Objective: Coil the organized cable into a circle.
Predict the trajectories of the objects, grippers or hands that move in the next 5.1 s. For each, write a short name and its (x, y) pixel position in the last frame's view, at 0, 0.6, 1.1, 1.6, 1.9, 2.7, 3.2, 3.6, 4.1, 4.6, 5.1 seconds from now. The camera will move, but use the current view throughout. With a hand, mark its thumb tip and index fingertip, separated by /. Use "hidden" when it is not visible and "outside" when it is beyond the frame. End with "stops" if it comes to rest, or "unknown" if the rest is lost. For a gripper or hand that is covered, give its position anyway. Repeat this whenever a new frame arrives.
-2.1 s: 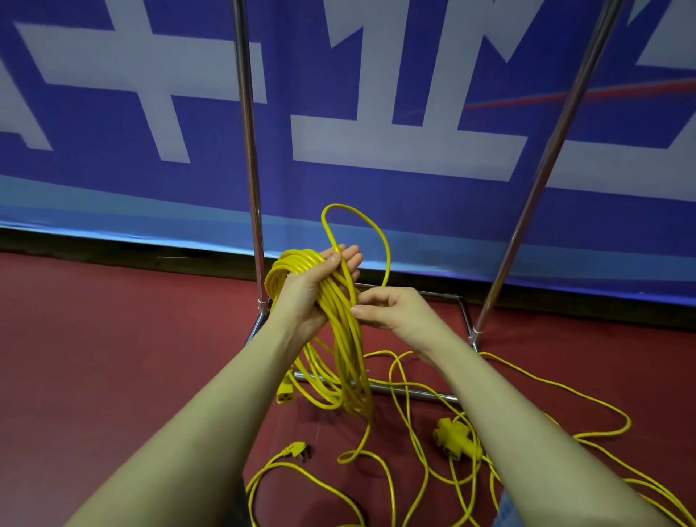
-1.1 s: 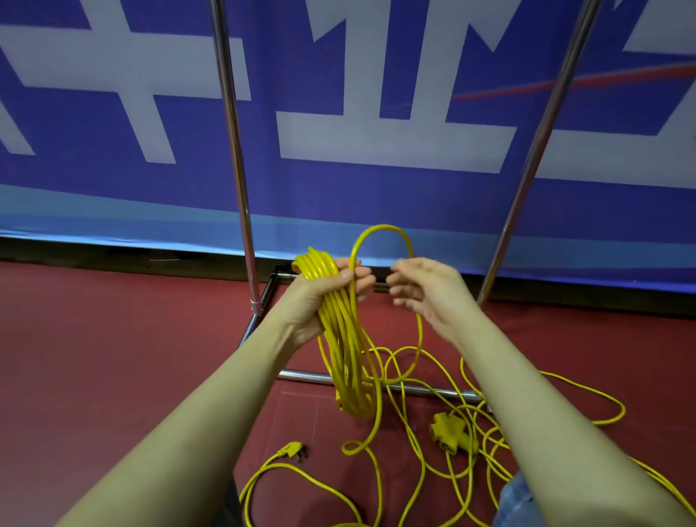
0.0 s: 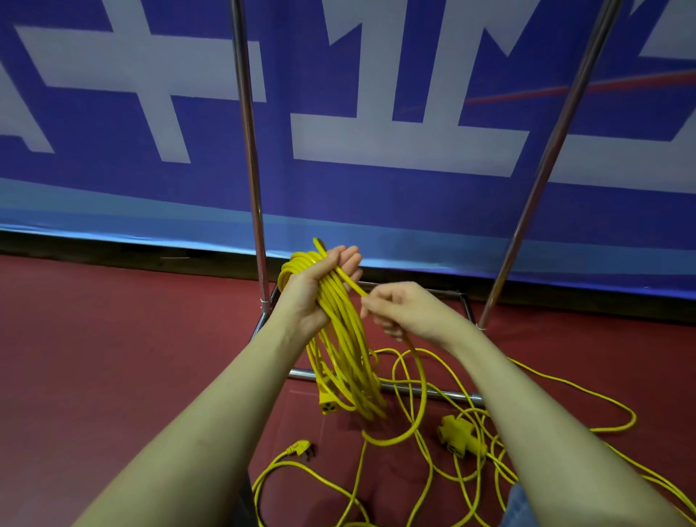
yellow extension cable: (341, 329) (332, 334) (340, 324) (347, 316) (333, 331) (321, 354) (332, 352) (348, 327) (327, 325) (309, 328) (334, 338)
left hand: (339, 253)/(348, 248) (326, 247)/(332, 249) (335, 236)/(348, 226) (347, 241)/(348, 243) (350, 240)/(359, 240) (359, 289)/(358, 293) (371, 283)/(373, 282) (343, 245)/(351, 236) (314, 230)/(313, 224) (344, 269)/(353, 283) (373, 304)/(380, 296)
right hand: (361, 298)/(364, 316) (356, 301)/(355, 316) (354, 303)/(357, 326) (356, 313)/(369, 342) (363, 295)/(371, 327) (372, 262)/(362, 260) (367, 269)/(365, 256) (355, 307)/(361, 308) (363, 321)/(374, 336) (396, 256)/(384, 256) (425, 222)/(399, 233)

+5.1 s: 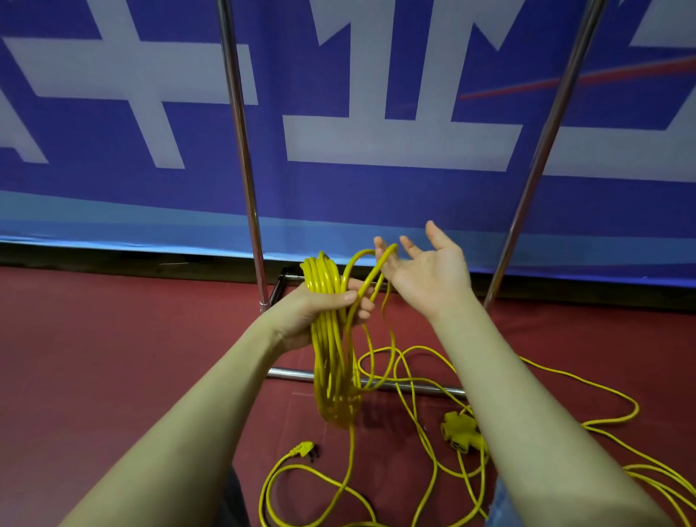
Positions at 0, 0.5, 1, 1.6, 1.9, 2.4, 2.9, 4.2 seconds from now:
yellow extension cable: (332, 339) (351, 325) (316, 339) (359, 329) (355, 324) (317, 343) (356, 342) (328, 334)
left hand: (369, 304)/(375, 295) (344, 249)/(349, 235) (346, 287)/(361, 277) (378, 272)/(380, 257) (353, 253)/(354, 238) (351, 298)/(365, 289) (385, 306)/(389, 291) (332, 255)/(334, 254)
right hand: (419, 220)/(394, 232) (360, 312)/(355, 312) (384, 250)/(375, 256) (412, 248)/(406, 266) (373, 312)/(371, 303) (402, 244)/(403, 246) (423, 236)/(422, 238) (354, 302)/(351, 312)

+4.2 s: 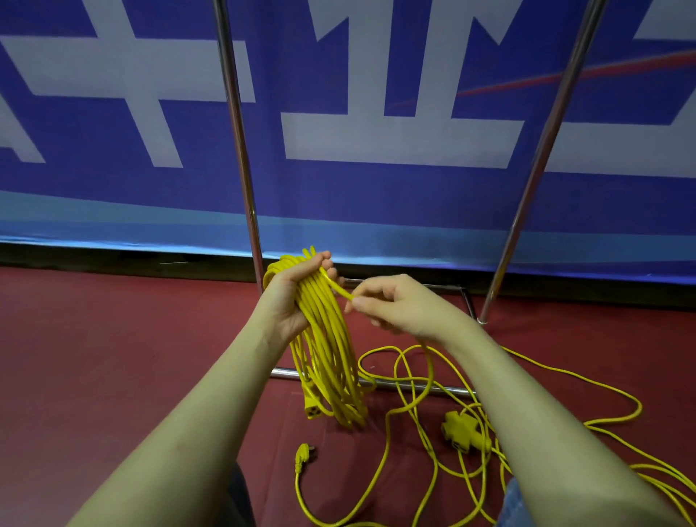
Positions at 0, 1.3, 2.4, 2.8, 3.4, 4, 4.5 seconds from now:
yellow extension cable: (325, 335) (309, 328) (303, 331) (331, 329) (351, 324) (321, 330) (333, 345)
left hand: (329, 255)/(331, 254) (295, 237)/(297, 239) (345, 280)/(340, 293) (366, 312)/(376, 295) (367, 271)/(372, 261) (337, 268)/(342, 256) (371, 312)/(378, 304)
right hand: (351, 302)/(348, 313) (362, 320)/(368, 317) (396, 260)/(380, 262) (439, 214)/(391, 224) (413, 248)/(399, 259) (390, 260)/(385, 267) (413, 229)/(416, 233)

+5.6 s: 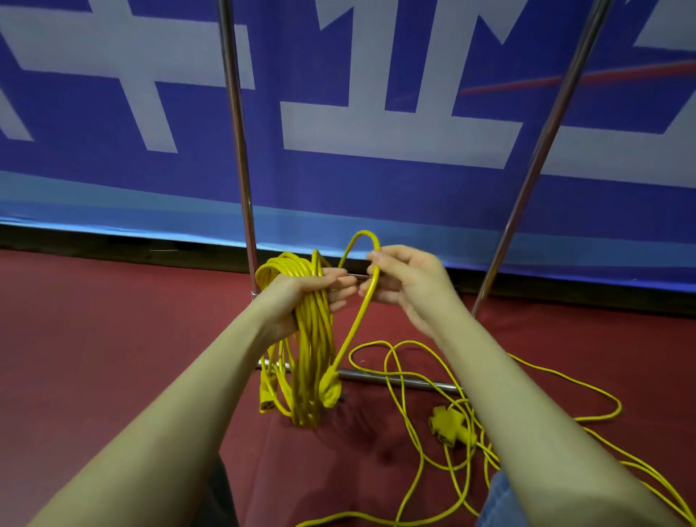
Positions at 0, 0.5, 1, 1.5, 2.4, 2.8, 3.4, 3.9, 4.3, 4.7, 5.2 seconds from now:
yellow extension cable: (311, 335) (329, 344) (312, 369) (325, 380) (346, 366) (348, 350) (332, 349) (329, 356) (347, 322) (383, 286) (405, 277)
left hand: (338, 277)/(350, 270) (371, 304)/(369, 301) (359, 325)/(356, 327) (342, 332)/(340, 334) (326, 319)/(318, 305) (324, 301)/(313, 298) (298, 296)/(291, 291) (304, 291)/(298, 286) (328, 271)/(328, 228) (372, 165)/(370, 125) (396, 118)/(384, 105)
right hand: (369, 257)/(368, 259) (374, 245)/(384, 251) (359, 311)/(352, 273) (356, 324)/(337, 297) (356, 280)/(365, 282) (373, 262)/(365, 261) (360, 289)/(368, 283) (360, 283)/(379, 283) (363, 234)/(384, 238) (376, 149)/(393, 159) (407, 91)/(412, 95)

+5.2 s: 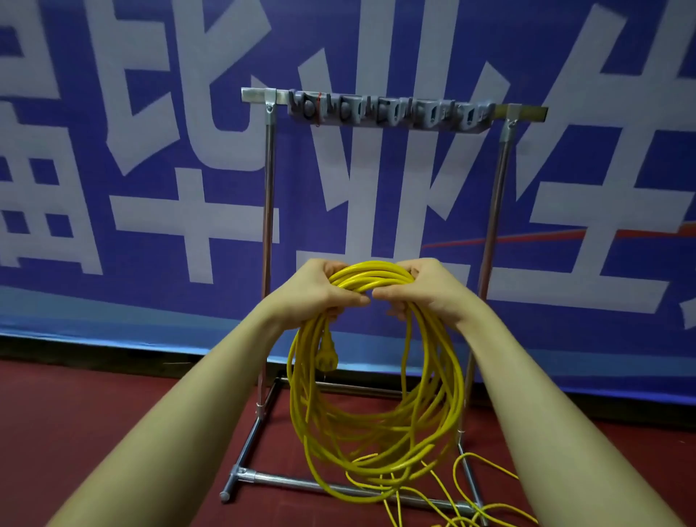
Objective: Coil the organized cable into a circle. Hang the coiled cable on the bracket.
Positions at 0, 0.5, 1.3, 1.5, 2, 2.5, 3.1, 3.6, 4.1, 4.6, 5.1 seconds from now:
yellow extension cable: (376, 380) (374, 369) (358, 293) (341, 269) (337, 185) (333, 168) (333, 181) (332, 174) stops
left hand: (368, 301)/(363, 294) (366, 262)/(355, 265) (327, 195)/(319, 197) (314, 185)/(310, 175) (301, 98)/(299, 90) (300, 84)/(300, 76) (299, 87)/(295, 90) (294, 87)/(291, 91) (294, 85)/(288, 82) (286, 96)/(285, 89) (283, 98)/(289, 83)
right hand: (372, 292)/(375, 290) (394, 306)/(393, 300) (387, 183)/(386, 158) (374, 169)/(373, 147) (354, 91)/(356, 73) (354, 82)/(348, 63) (352, 101)/(354, 92) (357, 101)/(369, 88) (363, 99)/(370, 90) (371, 97)/(368, 95) (369, 96)/(361, 82)

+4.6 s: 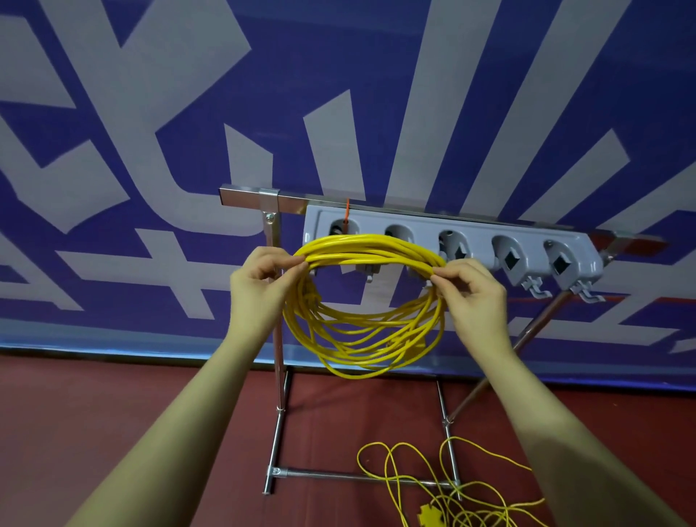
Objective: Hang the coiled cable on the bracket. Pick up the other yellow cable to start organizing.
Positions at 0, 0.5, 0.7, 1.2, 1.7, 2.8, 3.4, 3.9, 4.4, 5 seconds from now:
yellow extension cable: (364, 306) (365, 305) (362, 305) (365, 306) (367, 307) (353, 322) stops
yellow extension cable: (451, 502) (451, 502) (451, 502) (451, 502) (451, 502) (451, 502) (451, 502) outside outside outside
left hand: (304, 267)/(302, 259) (300, 270)/(306, 238) (303, 271)/(306, 244) (303, 272)/(304, 247) (304, 274)/(302, 251) (418, 470)/(413, 459) (419, 517)/(419, 505) outside/(432, 514) outside/(440, 513) outside/(448, 521)
right hand: (435, 277)/(431, 273) (432, 277)/(421, 241) (414, 271)/(414, 240) (413, 273)/(414, 246) (432, 285)/(431, 284) (464, 461)/(456, 456) (448, 521)/(446, 513) outside/(444, 526) outside outside

